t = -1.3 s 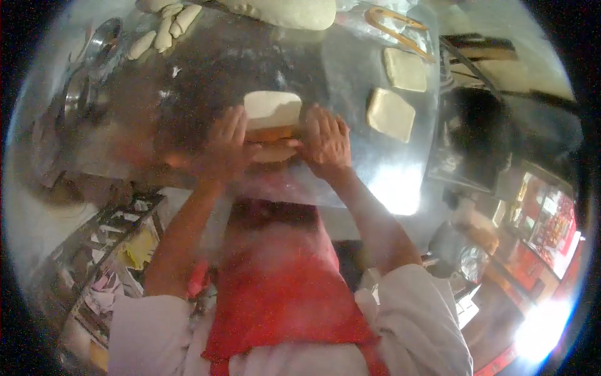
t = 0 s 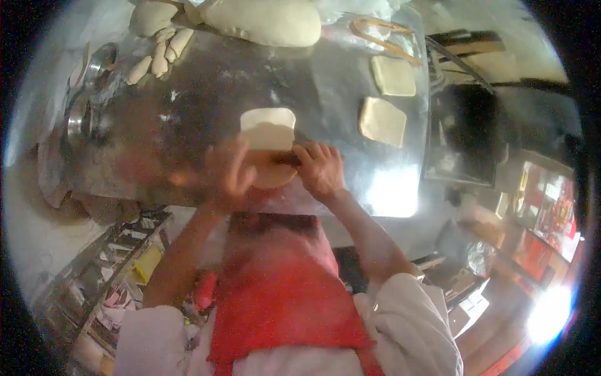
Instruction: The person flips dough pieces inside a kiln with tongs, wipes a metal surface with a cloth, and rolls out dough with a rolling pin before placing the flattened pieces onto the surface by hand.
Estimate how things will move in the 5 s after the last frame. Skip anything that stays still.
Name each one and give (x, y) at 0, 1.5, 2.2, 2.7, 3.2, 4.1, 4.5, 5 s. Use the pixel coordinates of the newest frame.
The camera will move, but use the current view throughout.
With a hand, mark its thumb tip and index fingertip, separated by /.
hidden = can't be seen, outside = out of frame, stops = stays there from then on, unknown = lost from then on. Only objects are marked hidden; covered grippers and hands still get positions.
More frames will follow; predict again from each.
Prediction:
wooden rolling pin: (272, 158) (266, 186) (347, 236) (286, 148) (269, 128) (299, 151) (231, 138) (228, 116)
dough piece: (269, 144) (252, 153) (376, 179) (381, 161) stops
dough piece: (179, 42) (179, 42) (179, 42) (179, 42) (192, 38) (200, 105) (208, 143) (212, 136)
left hand: (247, 162)/(242, 137) (237, 184)/(222, 150) (378, 168)/(374, 153) (186, 79)/(180, 65) (195, 49)/(201, 29) (229, 125)/(222, 102) (204, 98)/(201, 78) (215, 82)/(208, 59)
right hand: (296, 171)/(297, 149) (286, 202)/(295, 178) (343, 250)/(349, 239) (307, 173)/(314, 153) (293, 154)/(309, 136) (313, 185)/(323, 168) (253, 157)/(256, 133) (233, 121)/(252, 91)

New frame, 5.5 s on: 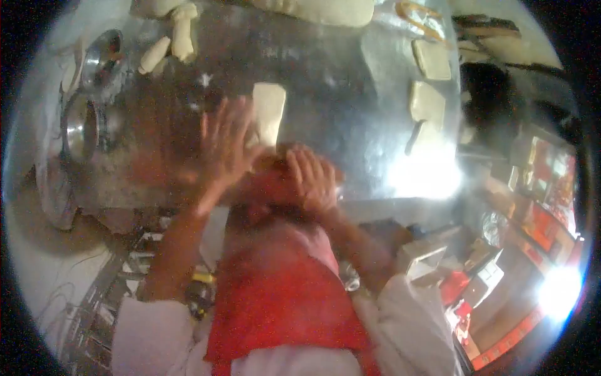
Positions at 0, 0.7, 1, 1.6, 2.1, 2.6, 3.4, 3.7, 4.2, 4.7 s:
wooden rolling pin: (282, 165) (310, 35) (310, 35) (310, 35) (347, 104) (355, 122) (310, 149) (282, 126) (287, 135) (288, 146)
dough piece: (268, 118) (267, 111) (264, 115) (264, 129) hidden hidden (267, 122) (268, 122) (269, 117) (267, 116)
left hand: (257, 126)/(247, 91) (254, 131)/(250, 119) (255, 102)/(254, 82) (258, 143)/(258, 132) (310, 122)/(305, 84) (310, 112)/(310, 77) (258, 102)/(241, 74) (262, 112)/(254, 77) (270, 130)/(253, 87) (268, 161)/(254, 117)
right hand: (293, 172)/(292, 146) (268, 144)/(283, 110) (266, 130)/(295, 96) (302, 90)/(313, 67) (359, 139)/(370, 115) (369, 153)/(377, 133) (343, 164)/(348, 142) (302, 127)/(317, 98) (299, 142)/(313, 111) (300, 154)/(310, 122)

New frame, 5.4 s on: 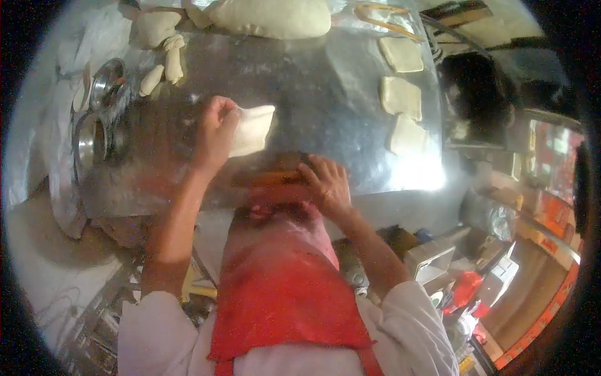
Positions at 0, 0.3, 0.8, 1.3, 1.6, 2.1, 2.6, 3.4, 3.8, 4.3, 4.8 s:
wooden rolling pin: (286, 176) (287, 178) (271, 125) (271, 136) (271, 99) (287, 161) (288, 179) (263, 144) (269, 172) (288, 169) (301, 185)
dough piece: (249, 131) (264, 129) (267, 128) (266, 122) (265, 126) (265, 127) (258, 141) (255, 139) stops
left hand: (236, 111)/(234, 109) (267, 142)/(267, 129) (250, 121)/(236, 92) (259, 138)/(238, 105) (251, 81)/(238, 56) (252, 113)/(244, 93) (221, 150)/(222, 147) (249, 151)/(231, 113) (255, 198)/(239, 158) (250, 117)/(244, 95) (241, 135)/(234, 108)
right hand: (306, 189)/(302, 163) (304, 193)/(304, 169) (287, 126)/(299, 97) (290, 139)/(301, 108) (287, 84)/(296, 63) (307, 173)/(304, 151) (311, 194)/(310, 172) (275, 149)/(289, 116) (294, 176)/(295, 150) (308, 184)/(307, 165) (320, 199)/(327, 181)

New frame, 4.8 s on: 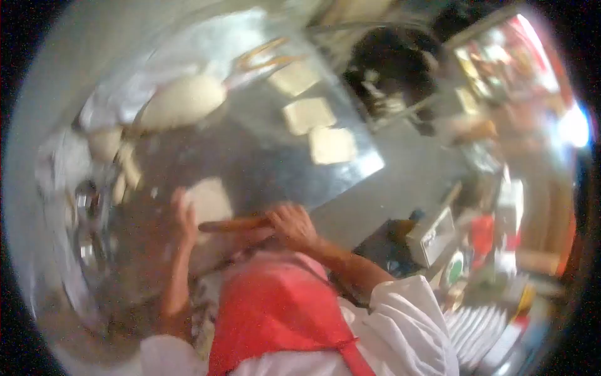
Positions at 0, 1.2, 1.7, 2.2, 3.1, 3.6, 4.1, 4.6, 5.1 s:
wooden rolling pin: (249, 224) (255, 190) (246, 182) (241, 182) (252, 187) (209, 194) (220, 230) (190, 164) (175, 134)
dough piece: (208, 202) (251, 130) stops
dough piece: (131, 169) (131, 169) (135, 164) (172, 191) (199, 217) (189, 213) (190, 210) stops
left hand: (195, 206)/(182, 188) (121, 208)/(123, 206) (150, 172)/(133, 156) (173, 192)/(165, 173) (194, 190)/(182, 178) (171, 175)/(158, 165) (186, 217)/(169, 200) (196, 235)/(190, 228) (183, 200)/(180, 191)
right hand: (272, 229)/(269, 212) (275, 201)/(270, 184) (259, 193)/(260, 172) (264, 192)/(260, 170) (274, 200)/(271, 184) (206, 196)/(207, 168) (226, 228)/(215, 213) (202, 201)/(192, 182) (198, 216)/(201, 185)

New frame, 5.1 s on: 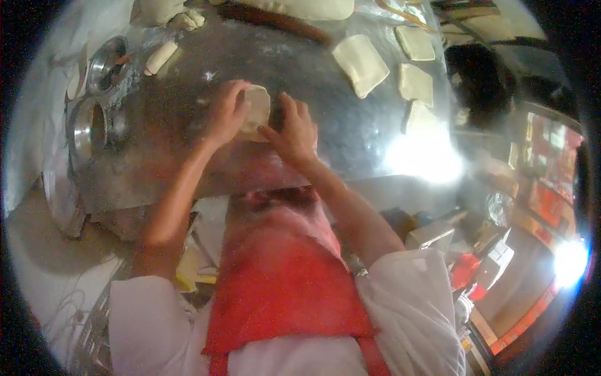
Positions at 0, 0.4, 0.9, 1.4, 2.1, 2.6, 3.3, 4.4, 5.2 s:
wooden rolling pin: (275, 22) (275, 22) (275, 22) (275, 16) (328, 113) (281, 126) (268, 119) (291, 159) (260, 100)
dough piece: (253, 113) (259, 125) (259, 125) (261, 124) (262, 122) (253, 116) (256, 107) (256, 118) (251, 112)
left hand: (247, 102)/(248, 90) (251, 122)/(253, 115) (260, 112)/(265, 95) (290, 109)/(280, 73) (283, 97)/(269, 65) (234, 96)/(222, 74) (253, 127)/(233, 88) (238, 101)/(233, 99) (229, 83)/(219, 62)
right hand: (262, 130)/(284, 95) (267, 124)/(287, 93) (289, 128)/(299, 102) (294, 42)/(297, 20) (345, 136)/(351, 115) (301, 136)/(301, 113) (284, 119)/(298, 88) (318, 163)/(315, 142) (280, 96)/(289, 67)

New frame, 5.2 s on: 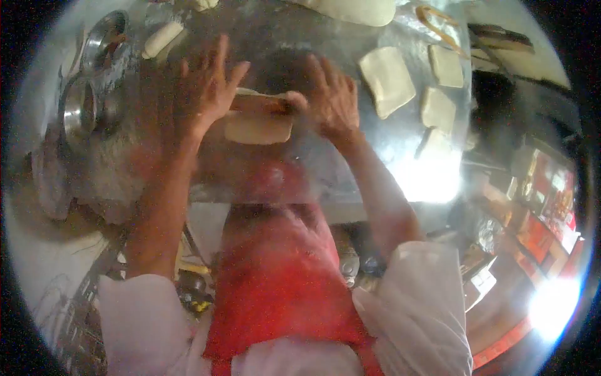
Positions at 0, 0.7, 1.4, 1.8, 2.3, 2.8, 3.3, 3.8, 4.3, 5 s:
wooden rolling pin: (270, 105) (271, 140) (289, 159) (297, 178) (292, 187) (273, 162) (269, 169) (337, 208) (333, 223) (319, 117)
dough piece: (258, 118) (261, 116) (261, 118) (261, 121) (265, 124) (267, 123) (267, 121) (263, 123) (405, 66) (418, 54)
left hand: (237, 81)/(228, 53) (253, 142)/(228, 100) (247, 103)/(242, 74) (241, 112)/(238, 107) (205, 149)/(198, 130) (250, 163)/(232, 117) (245, 184)/(228, 143) (261, 92)/(264, 79) (405, 35)/(394, 26) (165, 46)/(156, 28)
right hand: (295, 105)/(310, 72) (290, 144)/(307, 108) (314, 168)/(310, 145) (318, 188)/(320, 164) (315, 201)/(318, 176) (287, 178)/(310, 140) (300, 174)/(301, 145) (350, 227)/(357, 208) (339, 243)/(349, 226) (340, 143)/(351, 120)

